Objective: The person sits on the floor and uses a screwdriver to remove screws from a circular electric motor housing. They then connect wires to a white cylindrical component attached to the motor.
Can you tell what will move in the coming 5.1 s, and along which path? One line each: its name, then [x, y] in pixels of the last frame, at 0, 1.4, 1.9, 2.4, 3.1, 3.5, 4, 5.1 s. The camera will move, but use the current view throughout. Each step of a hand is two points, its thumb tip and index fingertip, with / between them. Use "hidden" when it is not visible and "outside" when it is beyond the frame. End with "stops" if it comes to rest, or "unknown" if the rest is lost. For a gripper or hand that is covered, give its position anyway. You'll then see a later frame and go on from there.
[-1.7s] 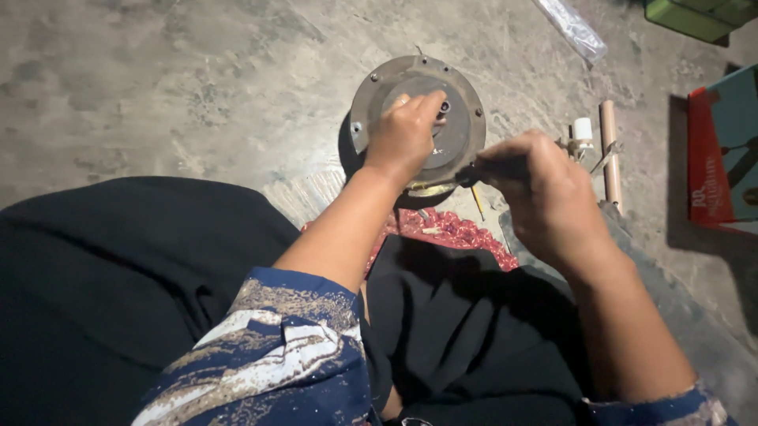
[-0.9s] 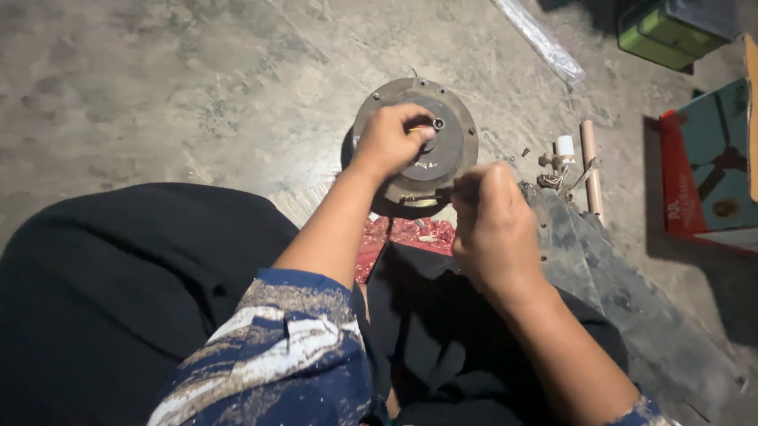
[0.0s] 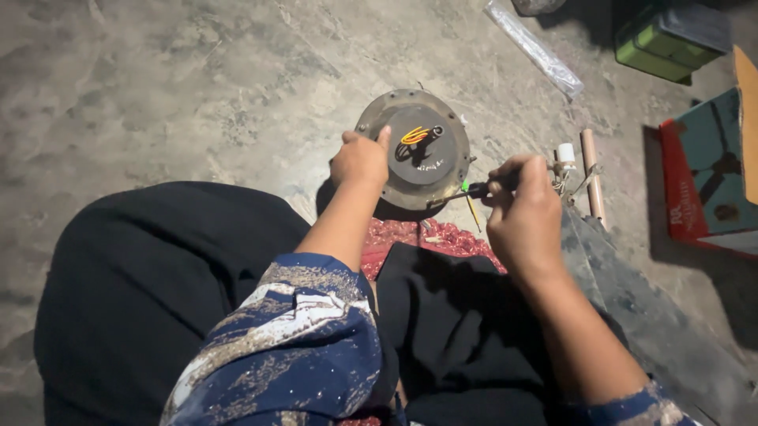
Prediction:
round grey motor housing: [413, 149] [395, 178] [414, 183] [419, 178] [415, 184] [412, 184] [414, 187] [427, 190]
black-handled screwdriver: [477, 189] [500, 128] [447, 113] [445, 118] [491, 106] [488, 98] [474, 85] [594, 141]
left hand: [387, 128]/[349, 146] [386, 148]/[357, 135] [394, 186]/[362, 180] [388, 179]/[351, 154] [416, 155]/[396, 118] [417, 156]/[402, 118] [417, 160]/[409, 122] [414, 168]/[390, 130]
right hand: [498, 185]/[507, 172] [518, 110]/[533, 94] [477, 102]/[485, 93] [477, 112]/[483, 102] [514, 99]/[516, 83] [507, 82]/[519, 66] [484, 60]/[497, 44] [629, 139]/[656, 134]

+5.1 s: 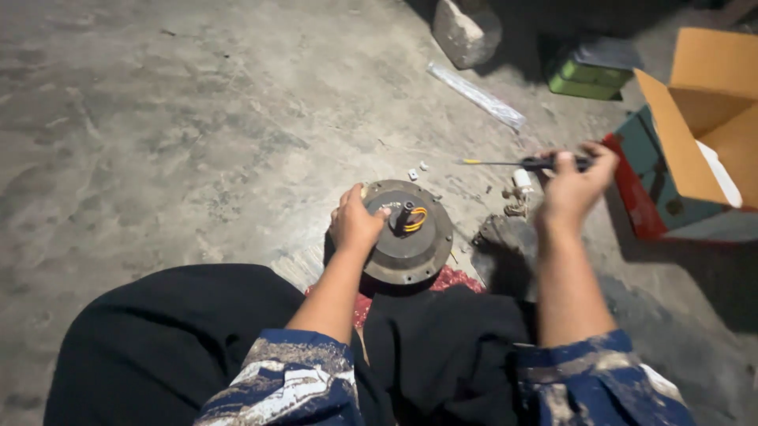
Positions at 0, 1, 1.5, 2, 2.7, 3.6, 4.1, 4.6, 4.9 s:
round grey motor housing: [403, 231] [394, 239] [395, 242] [367, 226] [376, 218] [381, 219] [375, 222] stops
black-handled screwdriver: [531, 163] [455, 231] [445, 230] [417, 254] hidden hidden hidden [515, 216] [538, 199]
white cylindrical capacitor with bracket: [522, 181] [522, 181] [522, 181] [522, 181] [522, 181] [522, 181] [522, 181] [517, 180] [510, 159]
left hand: [387, 214]/[360, 186] [352, 238]/[325, 222] [366, 266]/[357, 251] [324, 216]/[321, 192] [366, 264]/[363, 190] [377, 213]/[379, 191] [367, 215]/[363, 191] [353, 206]/[355, 182] [350, 190]/[352, 173]
right hand: [558, 157]/[577, 149] [449, 252]/[451, 249] [443, 253]/[441, 253] [416, 274]/[416, 267] [516, 230]/[529, 220] [523, 222]/[528, 214] [536, 225]/[548, 221] [512, 192]/[527, 180] [512, 166]/[516, 173]

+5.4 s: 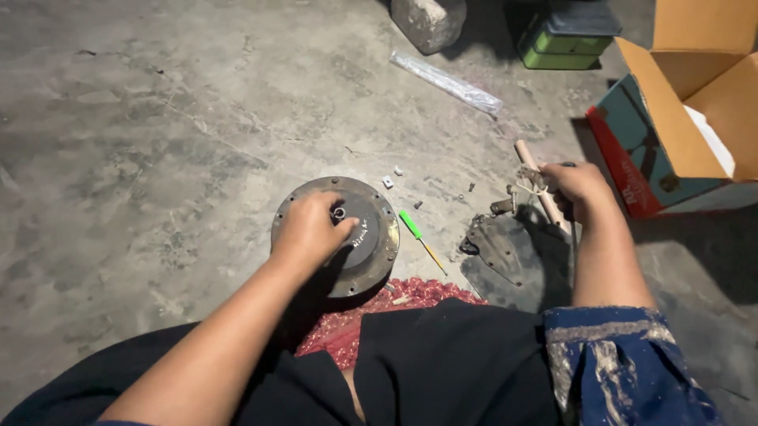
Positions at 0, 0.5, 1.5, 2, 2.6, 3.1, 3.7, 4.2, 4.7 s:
round grey motor housing: [336, 237] [337, 236] [319, 234] [316, 227] [328, 245] [331, 253] [319, 258] [325, 257] [326, 255]
black-handled screwdriver: [570, 213] [577, 234] [492, 209] hidden hidden [419, 248] [408, 254] [411, 256] [411, 264]
white cylindrical capacitor with bracket: [540, 181] [552, 196] [480, 219] [551, 250] [500, 194] [383, 209] [369, 228] [374, 227] [378, 226]
left hand: [354, 222]/[339, 200] [338, 208]/[327, 200] [323, 214]/[315, 205] [327, 204]/[320, 190] [342, 231]/[336, 221] [333, 235]/[335, 224] [315, 247]/[313, 227] [272, 247]/[266, 238] [301, 220]/[297, 208]
right hand: [543, 168]/[548, 182] [558, 184]/[563, 198] [490, 231]/[489, 224] [551, 262]/[553, 259] [489, 202]/[494, 172] [377, 212]/[379, 199] [371, 233]/[374, 218] [376, 235]/[378, 212] [385, 224]/[374, 208]

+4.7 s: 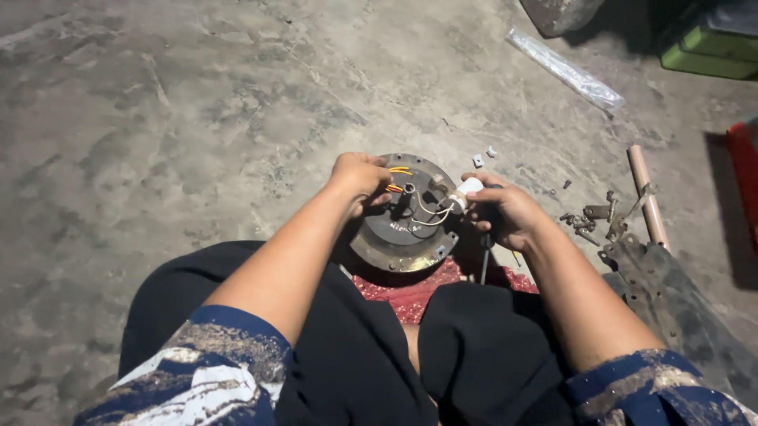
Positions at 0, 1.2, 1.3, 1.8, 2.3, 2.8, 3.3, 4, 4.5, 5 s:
round grey motor housing: [404, 214] [439, 211] [440, 207] [419, 215] [407, 216] [414, 213] [409, 214] [414, 199] stops
black-handled screwdriver: [487, 240] [517, 261] [516, 259] [482, 205] [473, 229] [472, 211] [478, 207] [478, 219] [464, 220] [450, 222]
white cylindrical capacitor with bracket: [467, 193] [546, 202] [545, 200] [476, 151] [444, 168] [461, 160] [477, 149] [448, 208] [443, 208] [430, 217]
left hand: [389, 175]/[387, 164] [424, 165]/[427, 157] [422, 161]/[425, 156] [401, 154]/[408, 156] [398, 161]/[405, 164] [399, 163]/[404, 167] [397, 168]/[399, 171] [413, 162]/[414, 161] [422, 180]/[410, 164] [416, 193]/[403, 170]
right hand: [470, 194]/[461, 178] [538, 202]/[552, 174] [535, 201]/[547, 175] [471, 163]/[475, 132] [453, 159]/[449, 163] [465, 160]/[462, 147] [489, 146]/[483, 143] [440, 209]/[453, 207] [434, 210]/[447, 202] [420, 236]/[441, 209]

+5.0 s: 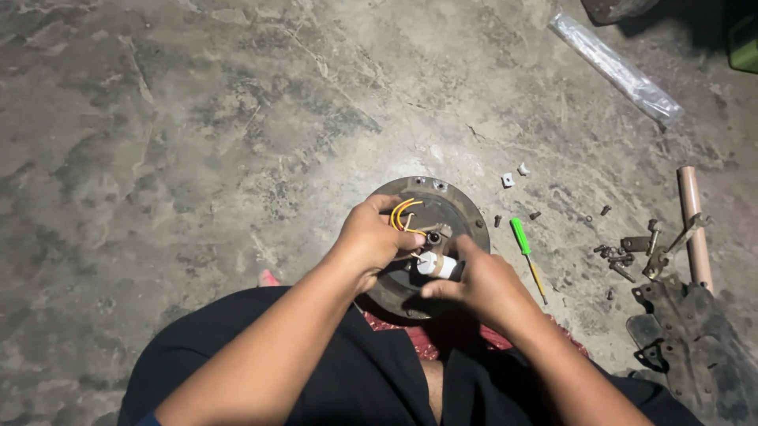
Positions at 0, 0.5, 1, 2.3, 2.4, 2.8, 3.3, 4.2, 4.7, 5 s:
black-handled screwdriver: [461, 273] [476, 295] [493, 317] [487, 234] [489, 234] [496, 244] [488, 235] [498, 272] [503, 262] [501, 261]
white cylindrical capacitor with bracket: [437, 266] [423, 270] [431, 271] [448, 255] stops
left hand: [422, 239]/[409, 204] [411, 216]/[405, 199] [426, 216]/[425, 200] [432, 236]/[427, 222] [437, 224]/[428, 209] [431, 218]/[434, 206] [434, 204]/[437, 207] [421, 242]/[412, 240] [419, 241]/[414, 242] [424, 236]/[416, 235]
right hand: [425, 291]/[451, 254] [426, 302]/[434, 259] [445, 248]/[448, 257] [454, 240]/[448, 217] [453, 246]/[447, 216] [452, 249]/[446, 216] [453, 239]/[453, 221] stops

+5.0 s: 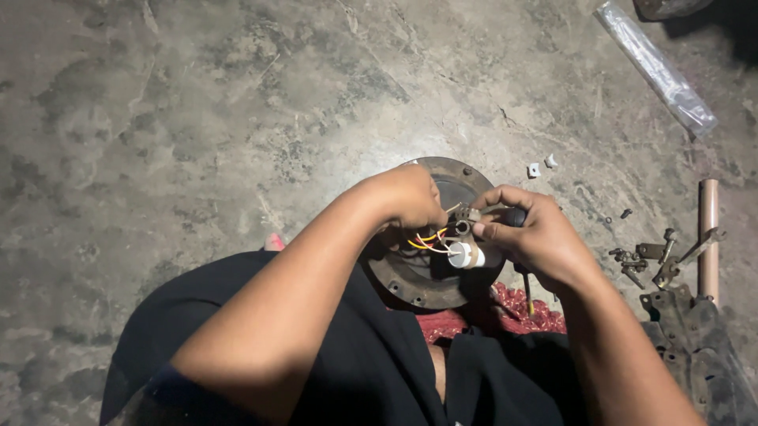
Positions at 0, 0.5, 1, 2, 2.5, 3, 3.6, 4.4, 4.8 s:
black-handled screwdriver: [522, 263] [520, 261] [513, 254] [509, 265] [510, 267] [509, 263] [510, 261] [504, 235] [503, 235]
white cylindrical capacitor with bracket: [467, 254] [464, 253] [461, 248] [463, 258] [463, 260] [458, 260] [453, 262] stops
right hand: [478, 229]/[475, 215] [473, 226]/[467, 212] [469, 222]/[465, 203] [470, 235]/[467, 220] [470, 233]/[466, 218] [466, 237]/[465, 222] [465, 241]/[465, 225] [465, 243]/[462, 216] [464, 243]/[460, 219]

